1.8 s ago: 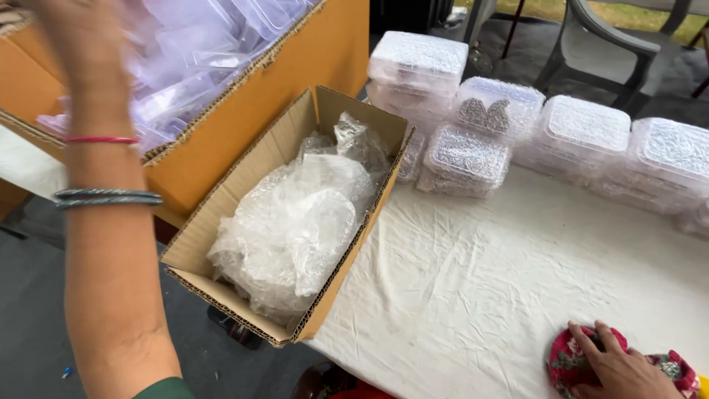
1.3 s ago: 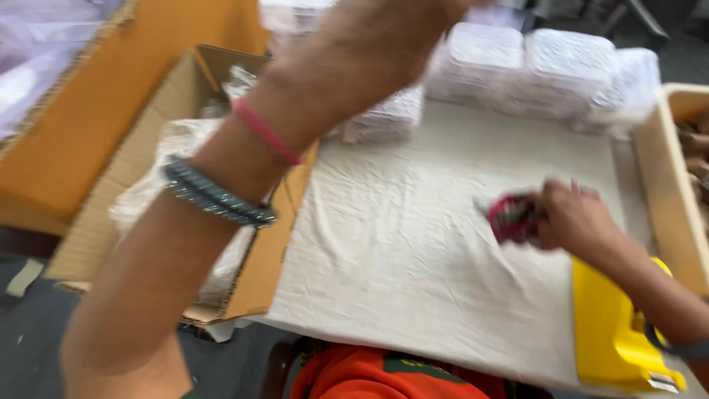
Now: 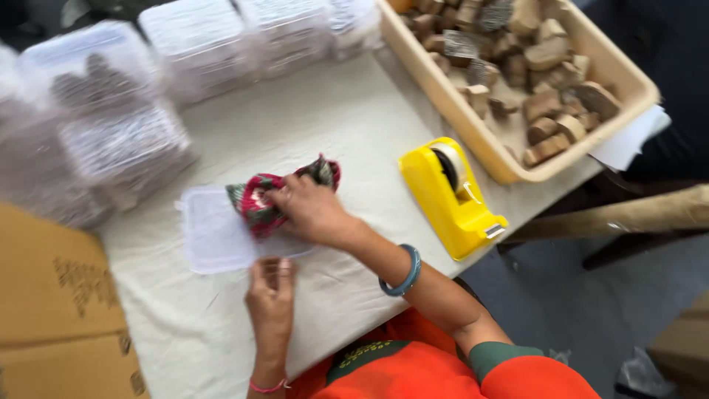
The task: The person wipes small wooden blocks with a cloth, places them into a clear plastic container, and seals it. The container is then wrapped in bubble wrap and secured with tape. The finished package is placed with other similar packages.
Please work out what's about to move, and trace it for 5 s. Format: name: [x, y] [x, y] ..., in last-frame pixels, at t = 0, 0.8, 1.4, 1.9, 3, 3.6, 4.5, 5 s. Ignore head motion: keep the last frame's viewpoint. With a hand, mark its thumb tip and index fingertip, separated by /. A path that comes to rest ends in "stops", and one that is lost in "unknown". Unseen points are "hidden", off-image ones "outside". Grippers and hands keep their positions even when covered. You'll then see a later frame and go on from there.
red and green patterned cloth: [277, 199] [301, 202] [302, 204] [302, 204] [302, 204] [302, 204] [302, 204] [290, 213]
clear plastic container with hinged lid: [241, 229] [239, 182] [243, 179] [246, 182] [240, 194] [243, 185] [243, 186] [244, 192]
beige tray of wooden blocks: [515, 78] [515, 78] [525, 62] [542, 68] [534, 47] [454, 106] stops
yellow tape dispenser: [451, 199] [451, 199] [451, 199] [451, 199] [451, 199] [451, 199] [438, 123] [436, 126]
left hand: [286, 261]/[283, 261] [217, 201]/[224, 197] [222, 197]/[230, 192] [224, 202]/[234, 196] [219, 213]/[231, 206] [224, 205]/[235, 199] stops
right hand: [284, 227]/[269, 192] [322, 241]/[312, 220] [500, 168]/[511, 161] [561, 143]/[581, 144] [434, 16]/[440, 11] [419, 194]/[449, 128] [419, 110]/[436, 69] [299, 242]/[283, 198]

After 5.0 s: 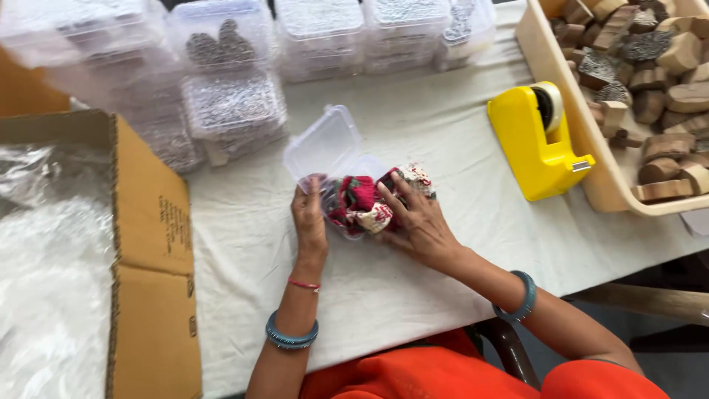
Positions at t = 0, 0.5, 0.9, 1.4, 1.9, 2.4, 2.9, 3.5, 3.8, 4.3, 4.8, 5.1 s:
red and green patterned cloth: [377, 202] [375, 193] [374, 197] [371, 212] [389, 197] [446, 201] [366, 137] [413, 156] [359, 208] [391, 223] [364, 202] [382, 200]
clear plastic container with hinged lid: [337, 172] [342, 163] [347, 174] [350, 172] [344, 173] [333, 179] [354, 191] [336, 187] [338, 190] [294, 176] [323, 177] [329, 186]
left hand: [315, 181]/[326, 178] [327, 188]/[337, 175] [330, 186]/[343, 182] [322, 184]/[337, 184] [324, 191]/[338, 187] [290, 181]/[308, 178] [336, 198]/[338, 176] [293, 184]/[307, 180] [301, 186]/[316, 185] [258, 190]/[267, 178] [297, 191]/[302, 174] [299, 197]/[306, 180]
right hand: [381, 231]/[380, 185] [352, 219]/[351, 207] [373, 203]/[372, 189] [370, 217]/[365, 204] [374, 213]/[375, 203] [453, 183]/[450, 175] [354, 152]/[353, 129] [414, 129]/[408, 120] [375, 173]/[337, 177] [410, 220]/[399, 213] [336, 236]/[328, 203] [353, 205]/[357, 186]

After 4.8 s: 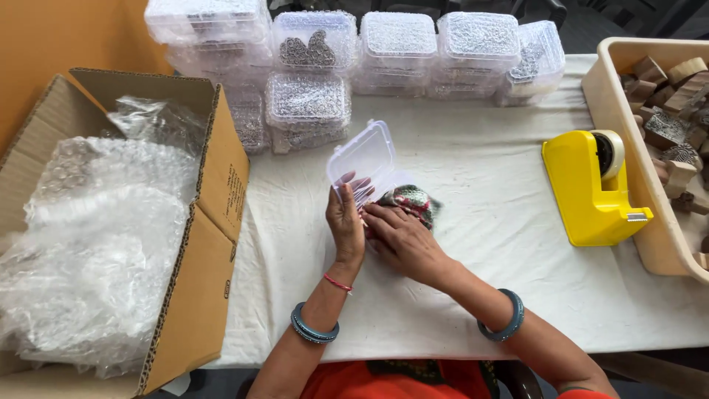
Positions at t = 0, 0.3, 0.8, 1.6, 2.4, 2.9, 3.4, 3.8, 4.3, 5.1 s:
red and green patterned cloth: [404, 211] [421, 214] [407, 233] [472, 196] [439, 216] [386, 239] [609, 351] [462, 176] [607, 329] [485, 208]
clear plastic container with hinged lid: [372, 180] [377, 187] [379, 183] [404, 180] [406, 166] [309, 175] [420, 181] [375, 149] [415, 176] [420, 165]
left hand: [347, 187]/[354, 174] [349, 191]/[357, 179] [342, 185]/[360, 180] [367, 192]/[374, 179] [360, 153]/[375, 150] [274, 149]/[287, 150] [391, 153]/[404, 158] [332, 127]/[348, 130] [387, 146]/[397, 147] [404, 218]/[391, 172]
right hand: [374, 235]/[373, 203] [394, 212]/[400, 196] [381, 249]/[367, 239] [454, 226]/[467, 211] [453, 184]/[446, 169] [381, 261]/[374, 251] [634, 356]/[621, 330] [428, 192]/[421, 178] [604, 311]/[592, 289] [497, 203]/[501, 186]

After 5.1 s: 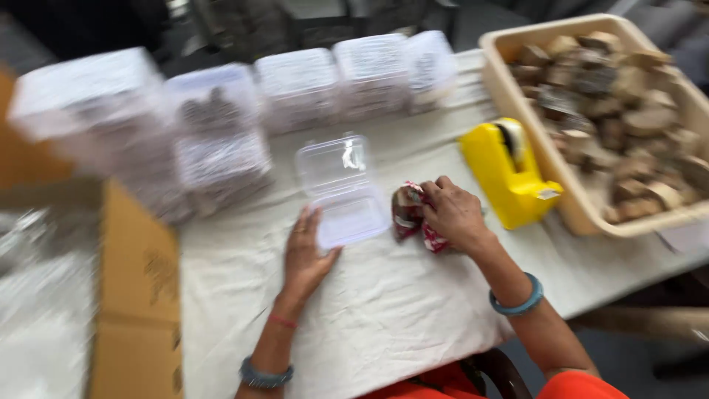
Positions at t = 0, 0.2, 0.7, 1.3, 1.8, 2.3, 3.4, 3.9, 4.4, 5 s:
red and green patterned cloth: [415, 216] [427, 211] [439, 218] [439, 218] [439, 218] [439, 218] [439, 218] [439, 218] [439, 218] [373, 257]
small leaf-shaped carved wooden block: hidden hidden hidden hidden [582, 179] [584, 176] [324, 217] [331, 214] [348, 248] [354, 246]
left hand: [343, 247]/[317, 206] [351, 247]/[317, 201] [354, 246]/[334, 210] [344, 246]/[343, 229] [344, 246]/[341, 223] [346, 243]/[341, 222] [341, 245]/[304, 209] [339, 242]/[302, 210] [344, 255]/[340, 220] [364, 260]/[366, 232]
right hand: [424, 210]/[424, 191] [427, 232]/[438, 199] [590, 153]/[591, 135] [615, 158]/[619, 146] [588, 192]/[593, 175] [585, 188]/[592, 170] [326, 232]/[316, 207] [336, 227]/[330, 204] [385, 254]/[383, 214] [383, 263]/[364, 242]

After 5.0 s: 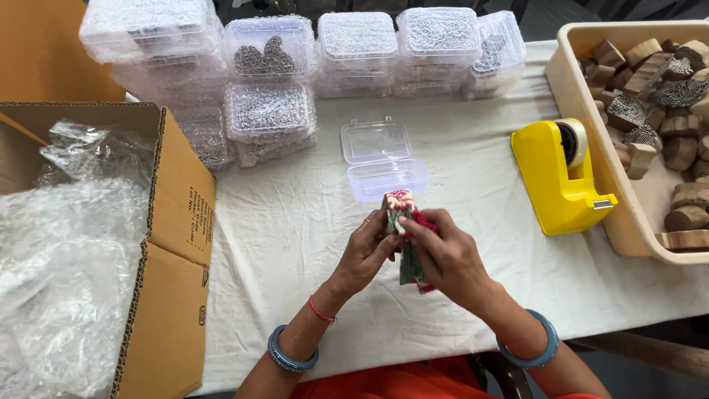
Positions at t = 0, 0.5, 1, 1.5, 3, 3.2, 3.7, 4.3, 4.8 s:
red and green patterned cloth: [410, 235] [443, 245] [422, 249] [424, 259] [428, 230] [476, 229] [511, 213] stops
small leaf-shaped carved wooden block: [390, 222] [400, 224] [405, 237] [405, 236] [401, 192] [390, 183] [387, 194] [370, 184] [358, 188]
left hand: [398, 237]/[404, 210] [387, 232]/[399, 201] [417, 259]/[414, 217] [406, 251]/[407, 222] [407, 204]/[390, 146] [398, 199]/[380, 146] [397, 202]/[373, 156] [359, 209]/[355, 187] [383, 223]/[348, 167]
right hand: [418, 243]/[403, 218] [445, 238]/[446, 214] [430, 222]/[424, 212] [433, 232]/[436, 231] [427, 180]/[415, 181] [469, 191]/[470, 181] [380, 210]/[383, 174] [367, 191]/[360, 169] [385, 193]/[380, 157]

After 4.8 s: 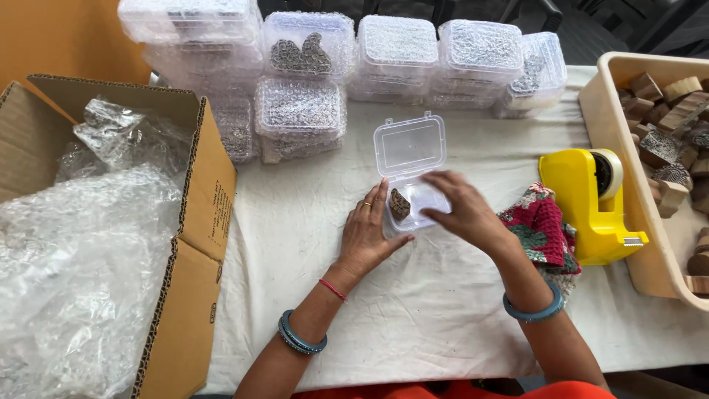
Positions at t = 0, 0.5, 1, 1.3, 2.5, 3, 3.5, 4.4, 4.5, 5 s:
red and green patterned cloth: [541, 236] [541, 236] [541, 236] [541, 236] [541, 236] [484, 265] [462, 271] [475, 287] [479, 291] [503, 292]
paisley-shaped carved wooden block: hidden hidden outside outside [456, 282] [465, 272] [464, 260] [467, 270] [460, 268] [474, 273]
left hand: [414, 242]/[385, 179] [391, 229]/[376, 183] [453, 268]/[456, 225] [467, 283]/[477, 254] [441, 254]/[459, 245] [446, 236]/[475, 242] [452, 249]/[474, 239] [451, 243]/[474, 257] [439, 239]/[461, 253] [468, 249]/[468, 244]
right hand: [422, 213]/[421, 175] [442, 215]/[453, 193] outside outside [530, 259]/[557, 223] [498, 277]/[514, 256] [465, 305]/[479, 281] [488, 288]/[499, 270] [479, 307]/[490, 284] [509, 288]/[515, 267]

